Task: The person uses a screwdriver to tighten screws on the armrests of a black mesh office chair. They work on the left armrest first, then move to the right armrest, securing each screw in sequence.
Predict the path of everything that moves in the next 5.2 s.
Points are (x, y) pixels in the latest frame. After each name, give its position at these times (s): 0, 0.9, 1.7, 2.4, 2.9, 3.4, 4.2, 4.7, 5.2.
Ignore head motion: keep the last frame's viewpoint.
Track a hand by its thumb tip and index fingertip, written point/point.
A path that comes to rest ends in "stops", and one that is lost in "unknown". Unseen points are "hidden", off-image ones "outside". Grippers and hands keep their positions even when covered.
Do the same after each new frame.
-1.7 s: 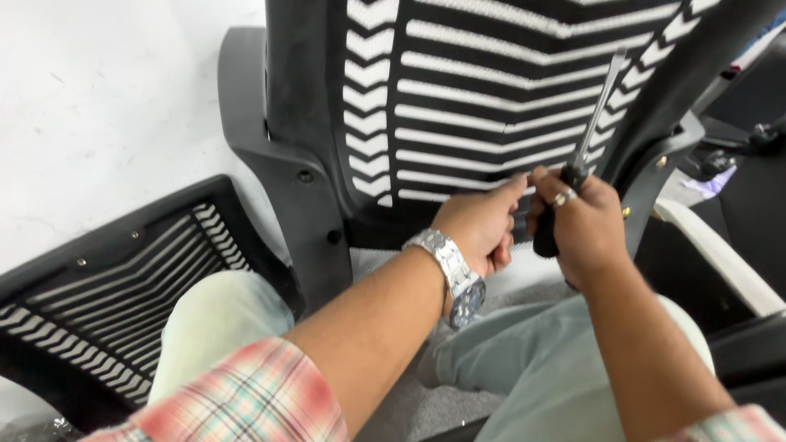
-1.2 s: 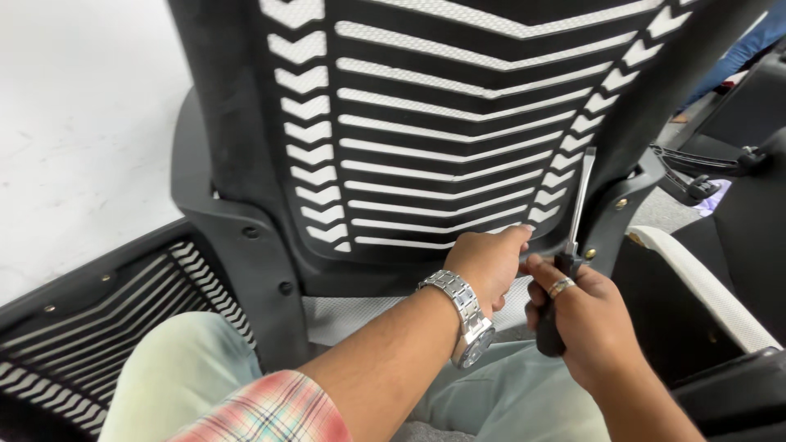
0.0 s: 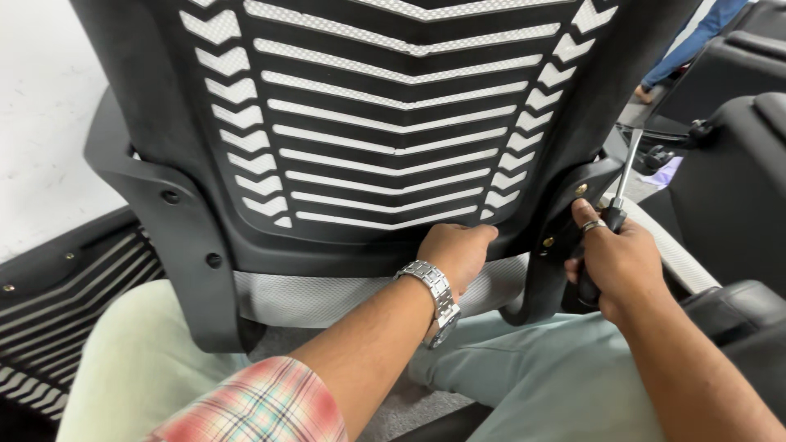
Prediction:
black-handled screwdriver: (613, 216) (606, 294) (593, 393) (549, 423) (547, 418) (530, 418) (543, 419) (520, 412) (534, 420)
black mesh office chair with slotted back: (393, 153) (318, 190) (300, 217) (309, 217) (316, 217) (309, 220) (311, 219) (304, 213) (305, 215)
brass screw: (548, 242) (548, 242) (548, 242) (496, 315) (497, 317) (479, 326) (491, 316) (480, 311) (484, 311)
left hand: (492, 228)/(481, 256) (486, 281)/(474, 316) (471, 308)/(458, 374) (484, 288)/(453, 339) (488, 287)/(459, 340) (479, 298)/(457, 355) (481, 298)/(463, 349) (431, 265)/(438, 324) (436, 270)/(438, 332)
right hand: (578, 202)/(578, 226) (550, 282)/(558, 309) (593, 412)/(563, 412) outside outside (564, 438)/(508, 399) outside/(540, 406) (536, 434)/(509, 399) outside/(532, 408)

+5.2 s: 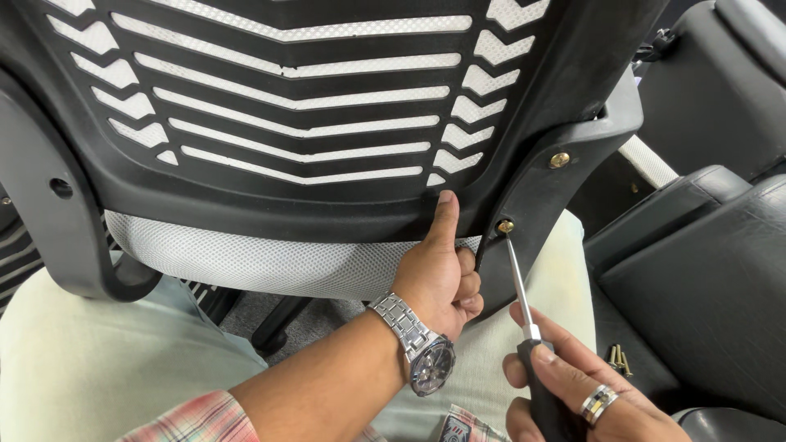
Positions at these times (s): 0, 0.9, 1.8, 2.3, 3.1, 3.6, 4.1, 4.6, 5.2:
black-handled screwdriver: (532, 336) (533, 336) (535, 329) (546, 324) (531, 332) (537, 335) (555, 310) stops
black mesh office chair with slotted back: (305, 123) (303, 127) (302, 120) (307, 118) (300, 131) (285, 129) stops
right hand: (552, 358)/(529, 327) (549, 359)/(530, 327) (524, 367)/(534, 327) (561, 314)/(503, 292) (531, 339)/(503, 305) (513, 363)/(528, 320) (570, 300)/(517, 295) (527, 328)/(524, 295) (558, 281)/(507, 288)

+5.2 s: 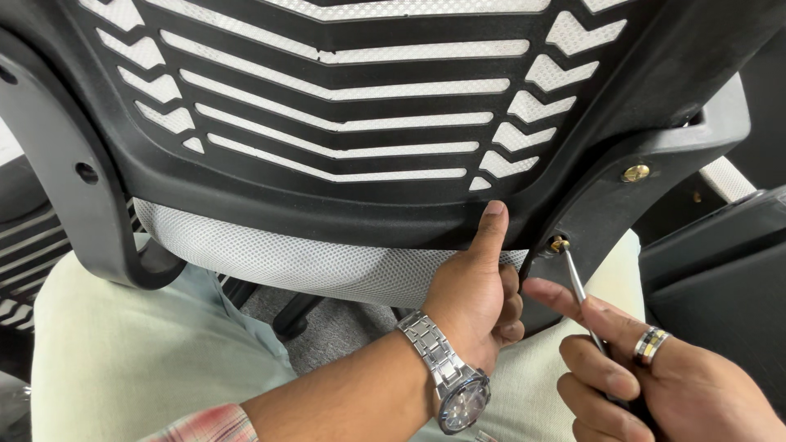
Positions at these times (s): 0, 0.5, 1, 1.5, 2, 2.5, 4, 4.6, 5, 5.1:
black-handled screwdriver: (594, 334) (575, 317) (593, 313) (564, 285) (589, 346) (587, 352) (582, 364) (596, 366) (571, 356) (566, 357)
black mesh office chair with slotted back: (338, 118) (327, 120) (338, 120) (344, 117) (349, 115) (357, 119) stops
left hand: (494, 203)/(494, 268) (489, 202)/(490, 266) (493, 205)/(492, 272) (496, 206)/(496, 270) (502, 202)/(502, 270) (532, 251)/(531, 293) (577, 252)/(591, 280) (582, 251)/(582, 293) (576, 239)/(576, 287) (572, 240)/(581, 292)
right hand: (608, 303)/(547, 304) (562, 339)/(567, 306) (601, 288)/(552, 267) (545, 288)/(531, 282) (582, 285)/(549, 297) (578, 281)/(544, 295) (611, 386)/(536, 372) (641, 383)/(545, 356) (602, 365)/(533, 371) (581, 372)/(547, 391)

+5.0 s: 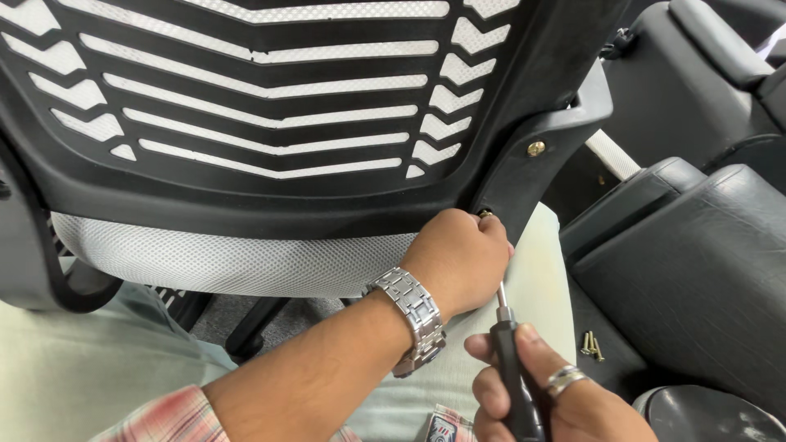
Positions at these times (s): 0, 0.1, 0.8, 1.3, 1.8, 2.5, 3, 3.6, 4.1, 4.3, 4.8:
black-handled screwdriver: (506, 325) (504, 329) (498, 329) (506, 321) (503, 331) (498, 328) (494, 324) (488, 330) (496, 329) (500, 329) (505, 326)
left hand: (497, 218)/(503, 262) (494, 219)/(507, 265) (489, 224)/(506, 262) (495, 216)/(511, 261) (505, 233)/(481, 277) (501, 224)/(482, 279) (499, 216)/(484, 270) (509, 216)/(499, 280) (499, 216)/(489, 264) (499, 213)/(492, 261) (501, 220)/(487, 271)
right hand: (532, 328)/(475, 345) (517, 339)/(490, 362) (531, 337)/(481, 354) (507, 336)/(487, 369) (493, 336)/(484, 369) (518, 333)/(475, 358) (502, 324)/(472, 345) (498, 333)/(464, 352) (531, 335)/(463, 347) (534, 345)/(488, 357) (510, 338)/(496, 370)

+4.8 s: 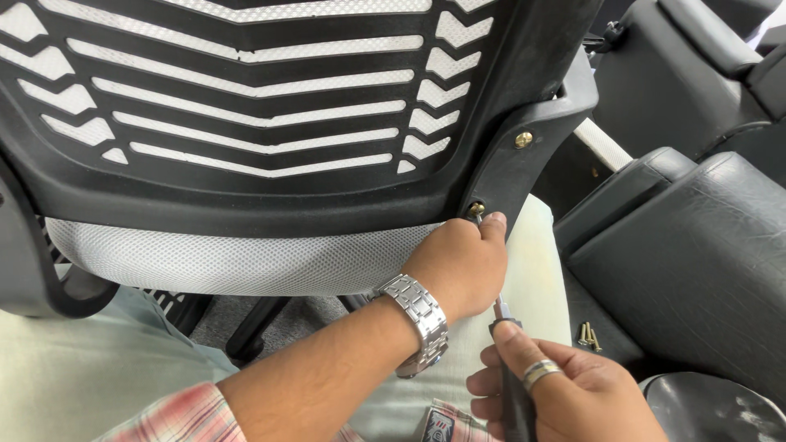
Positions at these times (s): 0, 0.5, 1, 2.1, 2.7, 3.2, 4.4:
left hand: (497, 213)/(485, 264) (496, 210)/(490, 257) (494, 206)/(494, 259) (502, 224)/(493, 275) (508, 221)/(501, 280) (509, 221)/(506, 268) (510, 216)/(507, 261)
right hand: (508, 331)/(495, 363) (538, 326)/(506, 340) (515, 308)/(469, 337) (527, 316)/(480, 330) (494, 327)/(490, 349) (546, 309)/(503, 316) (503, 316)/(479, 336)

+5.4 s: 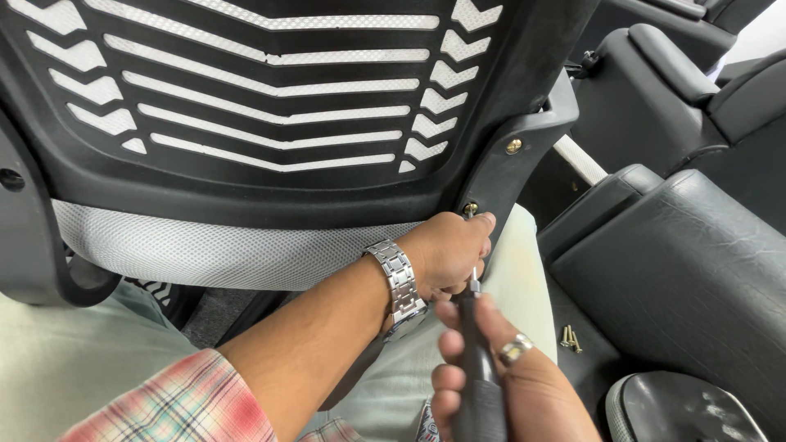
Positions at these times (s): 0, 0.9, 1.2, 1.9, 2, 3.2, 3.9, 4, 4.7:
black-handled screwdriver: (474, 319) (477, 317) (472, 317) (473, 317) (470, 318) (472, 308) (476, 310) (475, 309) (483, 303)
brass screw: (470, 209) (464, 205) (464, 206) (464, 201) (465, 202) (446, 206) (451, 208) (450, 205) (457, 203)
left hand: (492, 218)/(480, 255) (486, 214)/(483, 256) (488, 211)/(479, 250) (487, 208)/(469, 245) (487, 210)/(470, 246) (482, 207)/(484, 264) stops
right hand: (491, 303)/(446, 312) (490, 307)/(456, 330) (477, 301)/(452, 323) (493, 308)/(461, 344) (493, 308)/(456, 340) (495, 304)/(476, 319) (504, 309)/(468, 331) (502, 302)/(463, 331) (498, 304)/(495, 318)

